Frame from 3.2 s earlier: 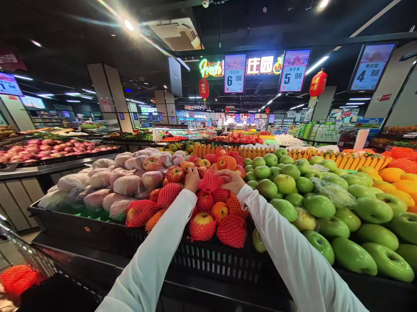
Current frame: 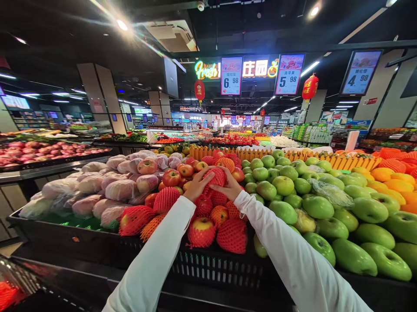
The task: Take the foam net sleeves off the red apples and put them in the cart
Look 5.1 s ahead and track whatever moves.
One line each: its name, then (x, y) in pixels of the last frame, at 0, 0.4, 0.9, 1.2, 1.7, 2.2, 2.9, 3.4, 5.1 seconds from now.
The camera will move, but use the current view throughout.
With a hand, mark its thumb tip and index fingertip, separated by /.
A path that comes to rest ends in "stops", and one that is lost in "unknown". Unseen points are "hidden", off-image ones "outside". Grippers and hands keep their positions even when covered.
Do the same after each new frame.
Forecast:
red foam net sleeve: (215, 179) (216, 179) (213, 186) (214, 186) (222, 174) (222, 173) (216, 176) hidden (197, 177)
red apple: (216, 177) (216, 177) (214, 183) (215, 183) (224, 171) (224, 171) (214, 176) hidden (197, 177)
left hand: (213, 172)/(216, 169) (212, 170)/(206, 172) (212, 169)/(204, 168) (210, 168)/(206, 170) (210, 172)/(208, 166) (212, 176)/(209, 164) (221, 187)/(213, 167) unknown

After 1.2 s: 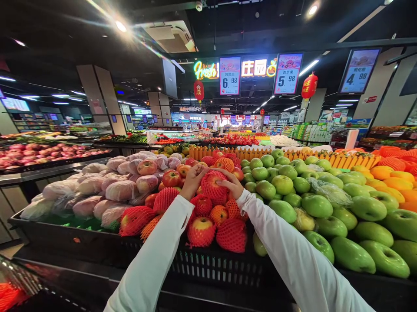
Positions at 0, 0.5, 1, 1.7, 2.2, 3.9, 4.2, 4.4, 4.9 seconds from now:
red foam net sleeve: (214, 186) (221, 174) (221, 173) (215, 176) hidden (196, 177) (196, 177) (196, 177) hidden
red apple: (214, 183) (223, 171) (223, 171) (213, 176) hidden (196, 177) (196, 177) (196, 177) hidden
red foam net sleeve: hidden hidden hidden hidden hidden outside outside outside (218, 171)
left hand: (209, 168)/(205, 170) (210, 172)/(208, 167) (211, 176)/(209, 165) (220, 187)/(212, 167) unknown
right hand: (215, 183)/(210, 171) (228, 167)/(226, 163) (223, 167)/(227, 163) (220, 169)/(226, 171) (217, 173)/(225, 171) (214, 178)/(219, 178) (215, 178)/(219, 178) (213, 178)/(219, 179) (213, 182)/(216, 169)

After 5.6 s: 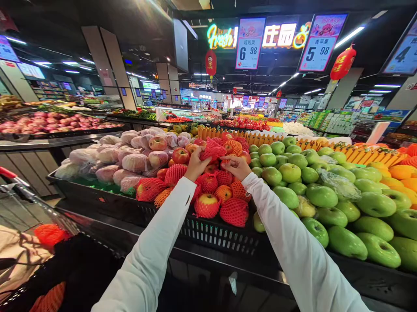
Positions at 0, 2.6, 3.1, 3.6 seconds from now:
red foam net sleeve: (213, 151) hidden (226, 165) (229, 163)
red apple: hidden (210, 150) (220, 160) (227, 161)
left hand: (213, 156)/(209, 152) (213, 157)/(204, 142) (218, 169)/(223, 153) (219, 167)/(223, 153)

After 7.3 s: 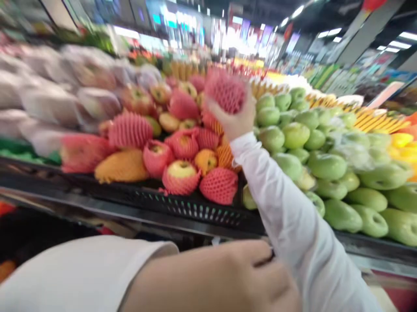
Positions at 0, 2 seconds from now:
red foam net sleeve: (227, 91) (196, 87)
red apple: (227, 91) (196, 87)
left hand: outside (209, 102)/(187, 85)
right hand: (209, 100)/(226, 82) (217, 121)/(225, 111)

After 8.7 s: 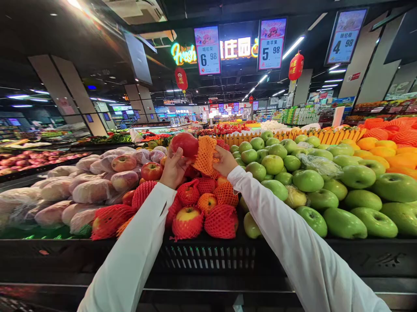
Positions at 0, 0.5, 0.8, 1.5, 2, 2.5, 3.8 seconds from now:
orange foam net sleeve: (205, 155) (208, 152) (202, 156) (188, 147) (203, 152) (201, 160) (203, 157)
red apple: (184, 145) (192, 149) (201, 158) (185, 150) (202, 153) (201, 160) (203, 159)
left hand: (183, 146)/(182, 140) (197, 156)/(190, 138) (196, 155)/(200, 149) (177, 143)/(184, 144) (199, 158)/(196, 147) (191, 148)/(191, 151) (195, 151)/(202, 155)
right hand: (211, 163)/(205, 153) (213, 162)/(208, 159) (208, 167)/(203, 153) (206, 153)/(203, 145) (197, 167)/(202, 139) (196, 168)/(204, 148) (200, 153)/(211, 153)

